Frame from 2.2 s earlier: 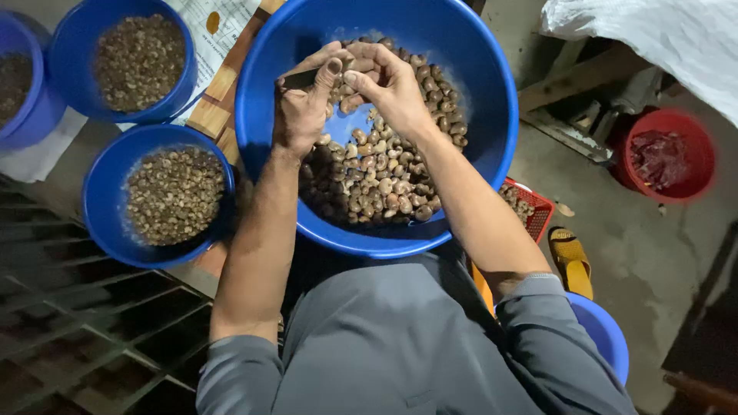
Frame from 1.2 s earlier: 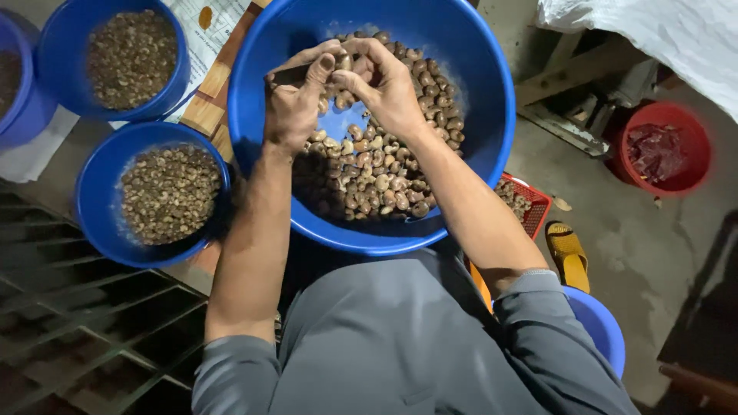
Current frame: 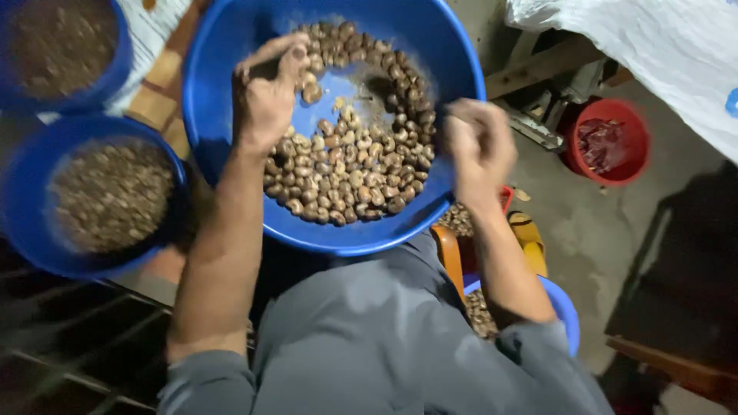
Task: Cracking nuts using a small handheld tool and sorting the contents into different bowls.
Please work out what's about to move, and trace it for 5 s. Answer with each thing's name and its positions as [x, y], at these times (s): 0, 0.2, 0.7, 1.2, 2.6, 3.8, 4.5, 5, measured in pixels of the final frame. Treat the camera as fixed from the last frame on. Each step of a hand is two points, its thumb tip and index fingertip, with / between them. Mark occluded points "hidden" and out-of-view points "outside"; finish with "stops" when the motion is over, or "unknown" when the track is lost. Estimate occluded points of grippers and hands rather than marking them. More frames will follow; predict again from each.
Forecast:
small dark knife: [264, 70] [270, 66] [278, 59] [268, 64] [252, 66] [261, 69] [260, 69] [269, 61]
brown cashew nut: hidden hidden hidden hidden [316, 54] [321, 58] [357, 66] hidden
left hand: [299, 48]/[306, 37] [295, 48]/[314, 68] [300, 45]/[302, 53] [287, 46]/[291, 33] [292, 47]/[314, 44] [303, 48]/[320, 44] [296, 51]/[304, 39] [297, 51]/[314, 69]
right hand: [456, 121]/[455, 114] [533, 200]/[529, 205] [507, 298]/[518, 302] [356, 115]/[358, 100] [315, 68]/[313, 40] [321, 69]/[310, 42] [358, 79]/[343, 46] [494, 248]/[488, 264]

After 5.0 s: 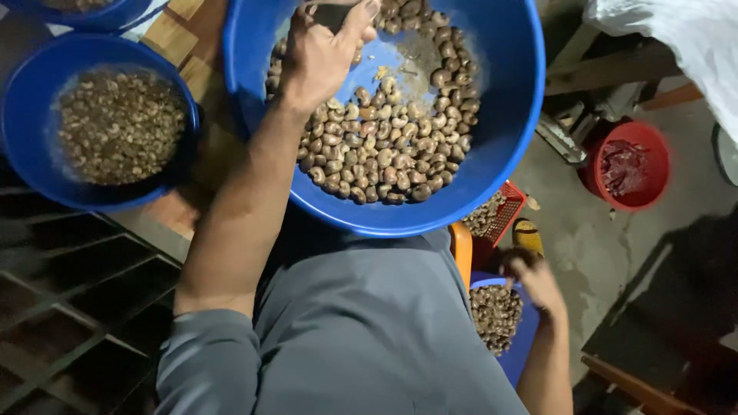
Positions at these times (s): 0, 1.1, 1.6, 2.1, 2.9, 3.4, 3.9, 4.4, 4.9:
small dark knife: [332, 14] [314, 14] [317, 11] [332, 15] stops
brown cashew nut: hidden hidden [364, 17] [386, 13] [391, 15] [393, 19] [385, 25] [385, 25] [399, 5]
left hand: [368, 8]/[375, 32] outside outside outside [384, 1]/outside [390, 6]/[397, 4] [386, 7]/[392, 7] [385, 2]/outside [384, 8]/outside
right hand: [510, 254]/[501, 269] [358, 47]/[339, 0] [356, 30]/[352, 26] [391, 25]/outside [384, 33]/[396, 4] [379, 35]/[401, 12] [376, 40]/[396, 16] [394, 20]/[383, 8] [411, 6]/[387, 6]

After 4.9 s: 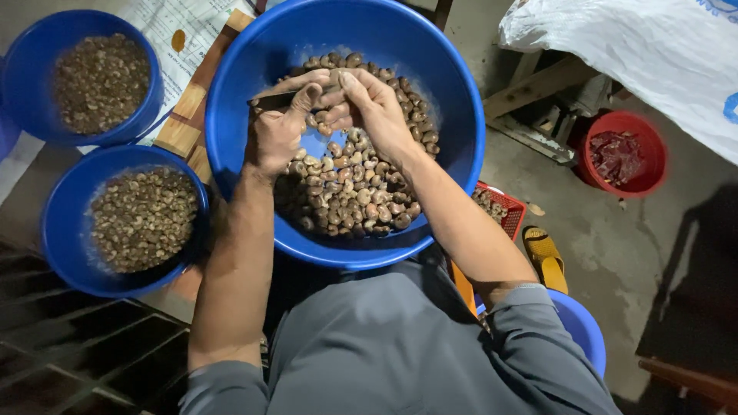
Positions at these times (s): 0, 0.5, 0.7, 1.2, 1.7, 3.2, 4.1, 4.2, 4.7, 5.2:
small dark knife: [277, 101] [271, 99] [274, 102] [289, 99] [296, 103] [284, 108] stops
right hand: [344, 78]/[328, 80] [342, 83]/[336, 86] [341, 86]/[334, 87] [503, 222]/[496, 220] [501, 327]/[502, 329] [331, 103]/[331, 92] [331, 109]/[330, 93] [330, 111]/[331, 92] [331, 112]/[332, 95] [338, 108]/[335, 97]

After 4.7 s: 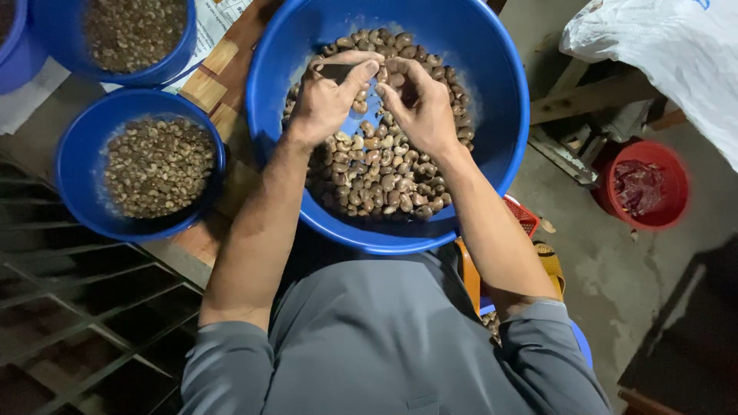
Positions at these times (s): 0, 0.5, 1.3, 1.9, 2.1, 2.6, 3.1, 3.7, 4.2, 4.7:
left hand: [373, 66]/[382, 60] [378, 66]/[386, 61] [374, 62]/[386, 58] [374, 65]/[385, 59] [368, 59]/[377, 54] [364, 60]/[374, 65] [368, 59]/[376, 61] [349, 56]/[354, 46] [348, 55]/[355, 52] [364, 51]/[371, 46]
right hand: [380, 86]/[384, 68] [388, 83]/[387, 71] [389, 78]/[381, 60] [386, 77]/[379, 62] [388, 78]/[384, 75] [519, 257]/[511, 252] [510, 341]/[507, 331] [369, 113]/[371, 107] [362, 112]/[357, 90] [378, 63]/[367, 53]

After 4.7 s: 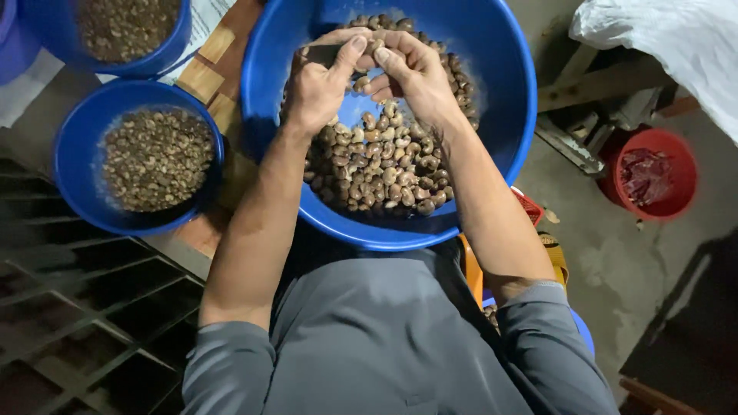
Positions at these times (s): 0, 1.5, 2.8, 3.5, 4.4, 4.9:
small dark knife: [324, 53] [317, 50] [330, 54] [350, 59] [327, 60] [323, 52]
left hand: [362, 39]/[370, 33] [356, 37]/[368, 32] [354, 46]/[363, 37] [371, 55]/[378, 50] [339, 46]/[346, 40] [352, 40]/[362, 29]
right hand: [378, 52]/[366, 40] [375, 52]/[363, 29] [464, 105]/[461, 103] [502, 320]/[501, 323] [355, 95]/[353, 70] [371, 61]/[363, 53]

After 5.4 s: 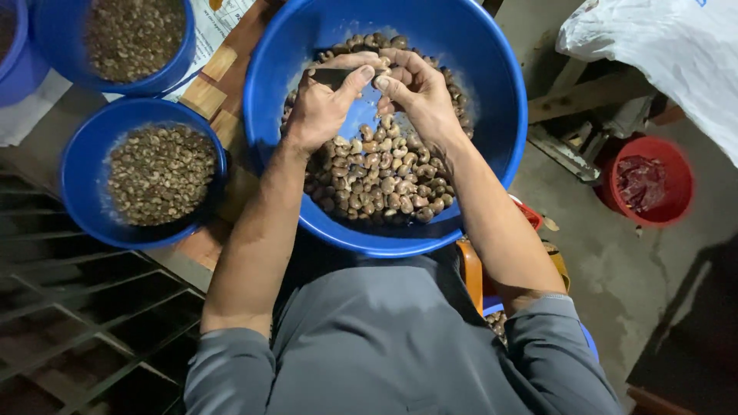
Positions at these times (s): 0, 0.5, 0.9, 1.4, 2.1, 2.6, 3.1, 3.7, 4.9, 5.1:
left hand: [370, 68]/[381, 63] [367, 66]/[378, 62] [370, 69]/[379, 62] [370, 71]/[379, 65] [371, 70]/[381, 62] [371, 67]/[382, 58] [365, 64]/[374, 53] [367, 66]/[373, 59] [333, 52]/[340, 44] [335, 51]/[342, 44]
right hand: [377, 81]/[380, 55] [376, 86]/[374, 56] [374, 87]/[374, 58] [377, 87]/[376, 59] [374, 85]/[369, 70] [380, 85]/[374, 59] [394, 77]/[386, 62] [517, 287]/[512, 276] [359, 104]/[360, 89] [357, 105]/[352, 85]

